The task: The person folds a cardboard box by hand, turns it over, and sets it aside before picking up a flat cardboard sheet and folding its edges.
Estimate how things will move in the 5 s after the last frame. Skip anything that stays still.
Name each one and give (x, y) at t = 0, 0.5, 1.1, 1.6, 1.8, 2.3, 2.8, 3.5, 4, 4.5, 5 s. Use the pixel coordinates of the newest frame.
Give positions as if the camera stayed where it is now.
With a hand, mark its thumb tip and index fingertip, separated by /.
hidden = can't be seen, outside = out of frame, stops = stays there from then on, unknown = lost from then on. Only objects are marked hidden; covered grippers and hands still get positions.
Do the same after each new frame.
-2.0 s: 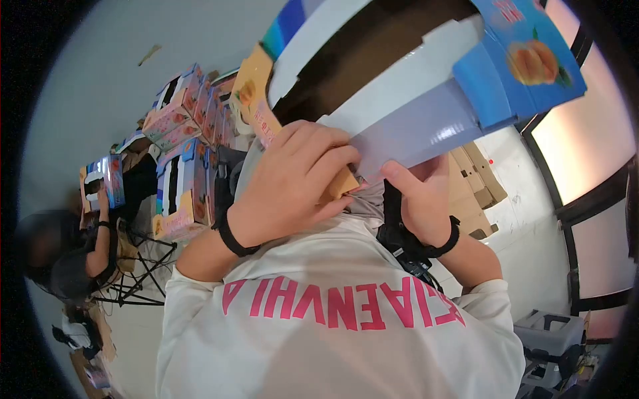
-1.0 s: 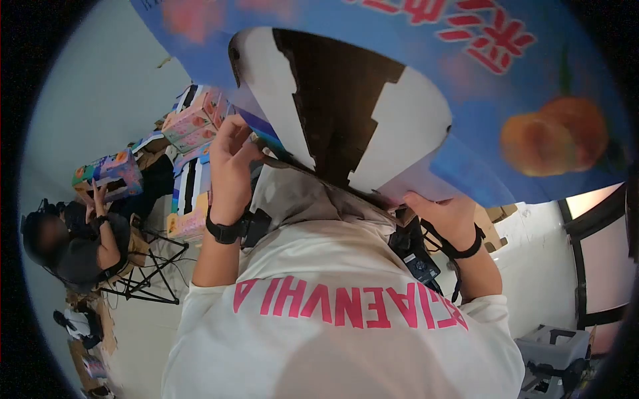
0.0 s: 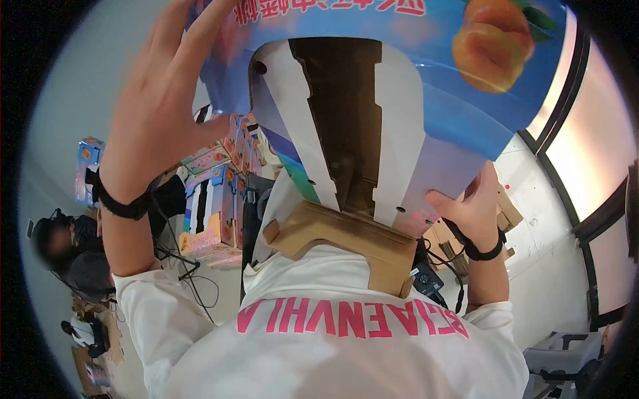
peach-print cardboard box: (364, 120) (387, 157) (368, 127) (348, 120) (338, 123) (335, 149) (341, 147) (334, 167) (351, 158) (368, 142) (453, 150)
left hand: (223, 107)/outside (268, 115)/(263, 10) (270, 61)/outside (299, 157)/(281, 104) (240, 150)/(242, 113) (246, 169)/(247, 156) (241, 175)/(239, 158) (227, 199)/(233, 191) (235, 181)/(251, 173) (244, 183)/(262, 174) (255, 189)/(267, 175)
right hand: (429, 194)/(456, 123) (406, 195)/(440, 102) (442, 140)/(454, 99) (430, 119)/(418, 110) (434, 131)/(415, 129) (399, 163)/(436, 116) (423, 153)/(436, 109) (447, 184)/(438, 182) (480, 236)/(442, 189) (456, 185)/(450, 173) (493, 194)/(488, 189)

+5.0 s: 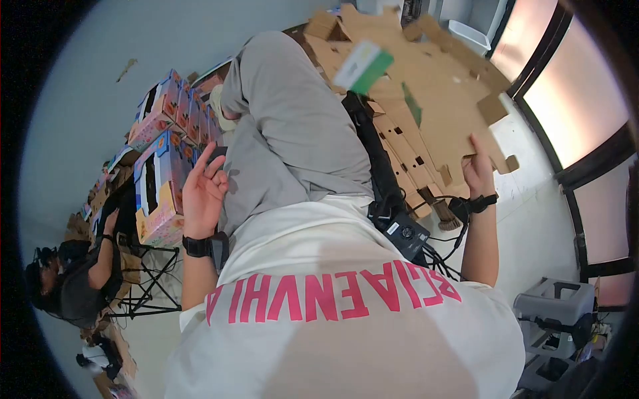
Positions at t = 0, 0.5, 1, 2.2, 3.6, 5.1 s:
peach-print cardboard box: (424, 90) (433, 140) (438, 140) (444, 142) (417, 150) (417, 150)
left hand: (201, 165)/(213, 145) (214, 164)/(222, 158) (216, 167)/(223, 161) (218, 167)/(225, 163) (181, 169)/(188, 164) (156, 179)/(162, 172)
right hand: (473, 136)/(468, 131) (444, 199)/(441, 199) (460, 194)/(462, 198) (455, 211)/(458, 199) (422, 205)/(424, 206) (410, 226)/(421, 218)

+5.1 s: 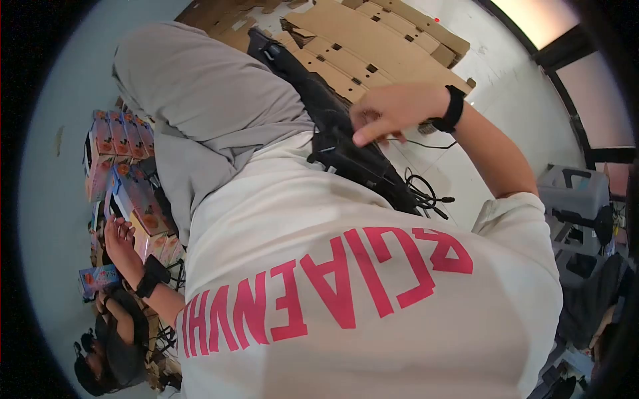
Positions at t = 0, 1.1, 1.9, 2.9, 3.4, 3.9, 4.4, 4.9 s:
peach-print cardboard box: (135, 204) (105, 210) (98, 54) (96, 68) (99, 68) (102, 71) (106, 72) (112, 74)
left hand: (110, 225)/(114, 214) (116, 254)/(103, 246) (157, 153)/(125, 140) (154, 146)/(144, 151) (157, 139)/(146, 143) (61, 204)/(47, 223) (78, 207)/(65, 198) (82, 235)/(50, 202)
right hand: (362, 150)/(376, 134) (102, 168)/(109, 148) unknown

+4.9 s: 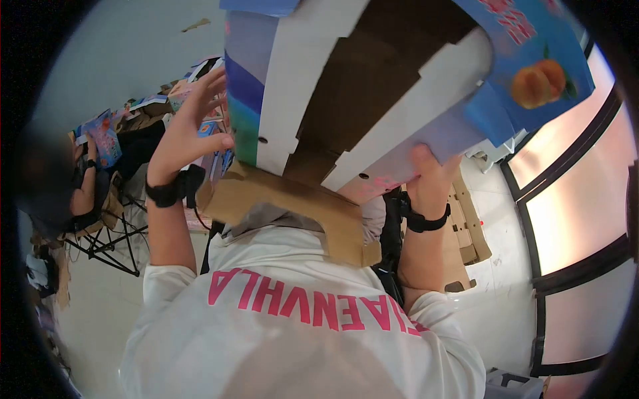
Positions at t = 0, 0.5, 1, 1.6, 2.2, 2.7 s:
peach-print cardboard box: (364, 110) (287, 23) (302, 57) (343, 39) (356, 58) (339, 60)
left hand: (235, 140)/(228, 72) (226, 94)/(124, 44) (204, 107)/(212, 75) (201, 101)/(191, 79) (207, 121)/(203, 121) (234, 100)/(238, 95)
right hand: (417, 144)/(441, 112) (458, 129)/(556, 169) (393, 129)/(437, 102) (413, 123)/(431, 95) (457, 138)/(437, 118) (418, 114)/(426, 92)

